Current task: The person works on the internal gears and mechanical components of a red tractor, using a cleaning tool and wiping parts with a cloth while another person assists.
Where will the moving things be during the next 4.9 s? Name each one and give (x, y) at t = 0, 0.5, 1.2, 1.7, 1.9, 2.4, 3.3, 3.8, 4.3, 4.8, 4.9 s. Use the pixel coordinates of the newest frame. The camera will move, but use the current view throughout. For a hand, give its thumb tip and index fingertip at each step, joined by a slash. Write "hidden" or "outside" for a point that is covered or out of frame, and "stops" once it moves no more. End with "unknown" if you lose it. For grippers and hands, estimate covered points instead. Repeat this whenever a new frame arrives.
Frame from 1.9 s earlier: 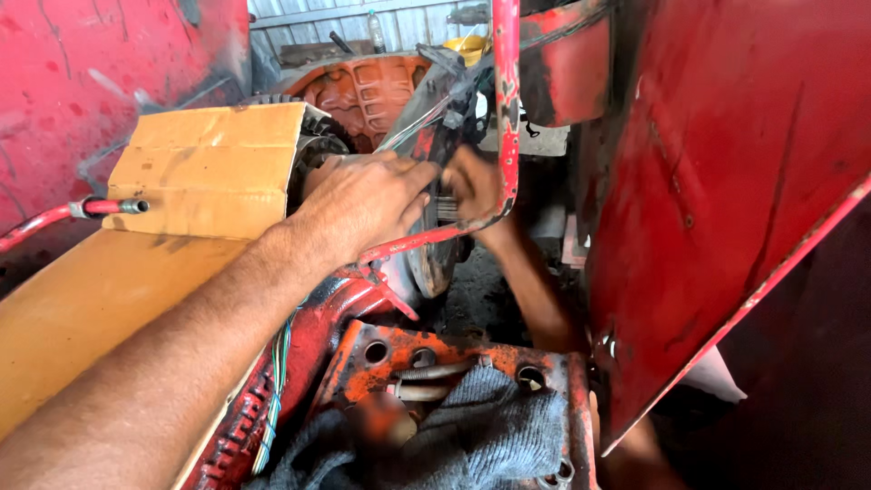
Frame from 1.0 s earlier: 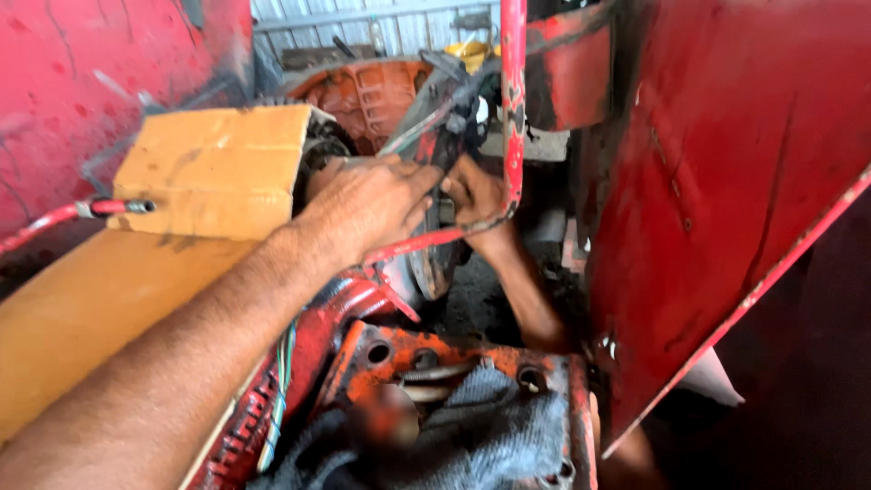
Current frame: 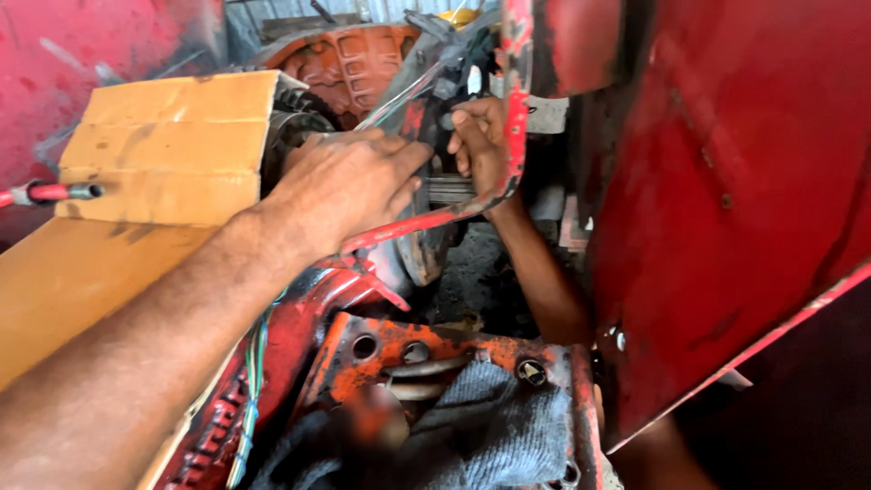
small metal scraper blade: (464, 116) (452, 117) (452, 119) (446, 117) (451, 114) (451, 136) (458, 121) (452, 135) (443, 157) (445, 143) (443, 158)
right hand: (461, 114)/(461, 113) (449, 118)/(451, 120) (449, 122)/(446, 124) (443, 125)/(439, 114) (441, 119)/(443, 130) (442, 131)/(446, 137) (443, 130)/(446, 138) (442, 129)/(450, 142) (442, 139)/(450, 151) (437, 142)/(452, 154) (434, 139)/(452, 150)

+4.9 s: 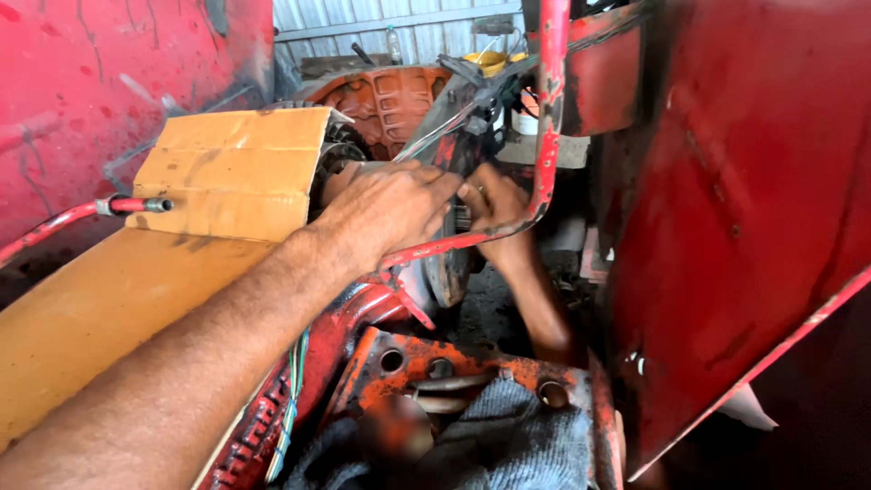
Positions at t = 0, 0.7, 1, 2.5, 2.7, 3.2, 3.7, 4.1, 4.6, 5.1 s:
small metal scraper blade: (470, 188) (479, 172) (474, 186) (478, 160) (474, 179) (473, 187) (475, 168) hidden hidden hidden
left hand: (437, 209)/(444, 190) (439, 207)/(442, 190) (437, 211)/(441, 194) (440, 204)/(451, 165) (437, 201)/(454, 163) (439, 200)/(450, 172) stops
right hand: (462, 171)/(479, 181) (467, 179)/(476, 191) (465, 188)/(475, 195) (469, 164)/(472, 176) (467, 167)/(472, 179) (463, 170)/(470, 180) (466, 171)/(472, 184) (513, 186)/(511, 190) (501, 167)/(497, 165) (502, 165)/(498, 163)

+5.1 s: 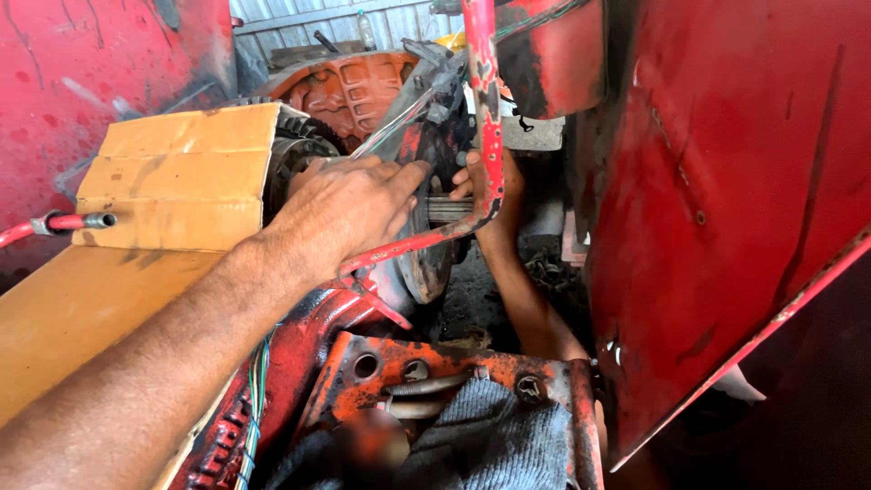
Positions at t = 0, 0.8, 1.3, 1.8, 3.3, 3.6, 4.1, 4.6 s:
small metal scraper blade: hidden hidden hidden (452, 147) (442, 172) (441, 174) stops
left hand: (410, 204)/(413, 173) (410, 205)/(411, 175) (410, 203)/(417, 173) (412, 205)/(414, 177) (410, 206)/(406, 189) (411, 206)/(411, 184) (407, 202)/(406, 182) (409, 203)/(403, 189)
right hand: (471, 153)/(468, 152) (471, 153)/(468, 151) (479, 147)/(476, 149) (449, 147)/(456, 154) (449, 163)/(449, 160) (444, 157)/(452, 162) (443, 157)/(444, 164) (444, 168)/(449, 173)

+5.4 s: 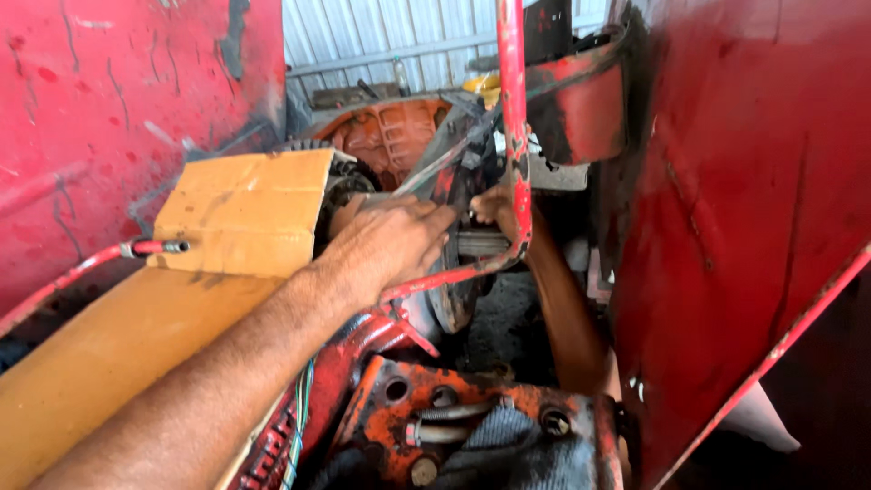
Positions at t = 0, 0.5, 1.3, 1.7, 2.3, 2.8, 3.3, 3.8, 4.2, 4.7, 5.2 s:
right hand: (476, 201)/(479, 209) (474, 203)/(478, 211) (480, 193)/(473, 197) (475, 189)/(475, 193) (501, 215)/(499, 204) (484, 250)/(490, 233) (479, 253)/(487, 229) (479, 256)/(491, 237) (486, 233)/(491, 217) (486, 233)/(491, 210) (485, 238)/(486, 216)

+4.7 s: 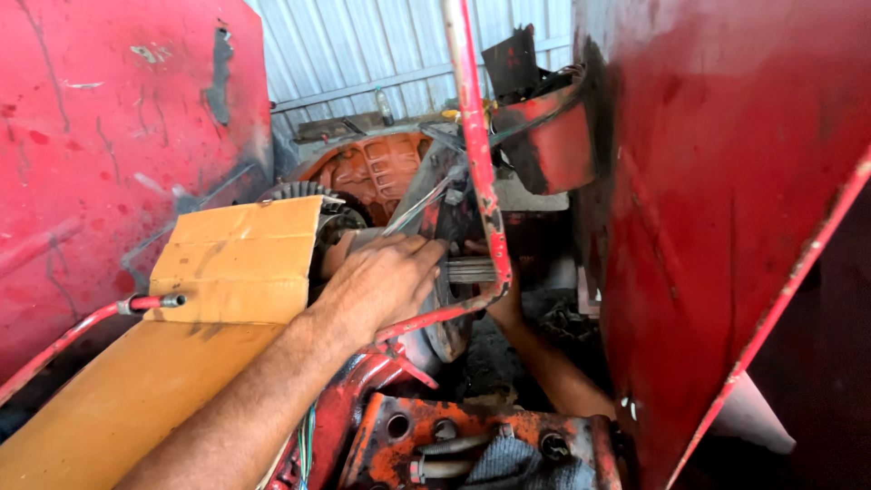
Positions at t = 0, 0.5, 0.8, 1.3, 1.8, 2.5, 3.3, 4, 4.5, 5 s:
right hand: (476, 259)/(478, 236) (475, 264)/(474, 242) (474, 257)/(473, 239) (471, 242)/(467, 232) (473, 241)/(471, 239) (467, 238)/(467, 232) (468, 240)/(465, 239) (500, 222)/(496, 222) (505, 230)/(500, 218) (507, 232)/(502, 230)

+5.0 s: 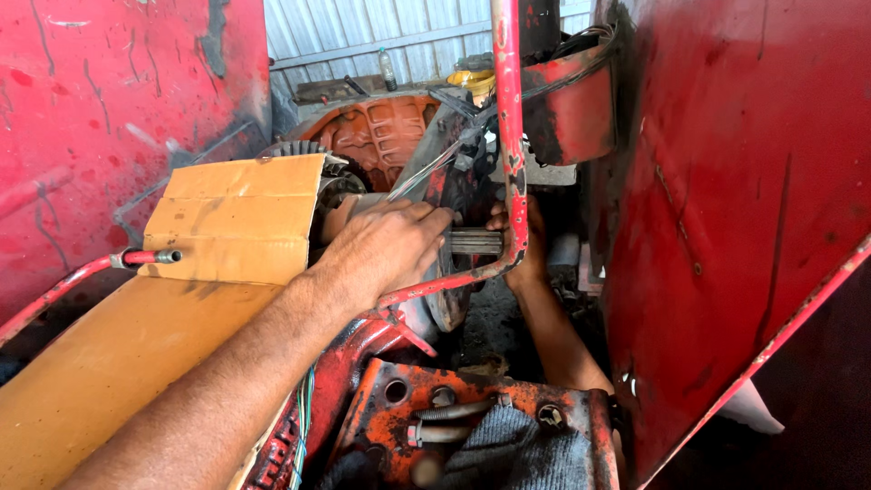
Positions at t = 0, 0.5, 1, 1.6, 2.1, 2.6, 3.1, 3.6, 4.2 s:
small metal scraper blade: hidden hidden hidden (467, 190) (466, 203) (468, 189) (469, 209) stops
left hand: (440, 243)/(443, 221) (439, 243)/(440, 225) (438, 245)/(440, 224) (438, 242)/(440, 223) (437, 242)/(438, 225) (439, 245)/(437, 229) (438, 244)/(432, 235) stops
right hand: (514, 204)/(508, 202) (508, 206)/(505, 197) (500, 187)/(497, 187) (476, 185)/(474, 188) (474, 200)/(475, 204) (469, 189)/(478, 201) (472, 198)/(479, 209) (470, 204)/(476, 213) (468, 197)/(480, 209)

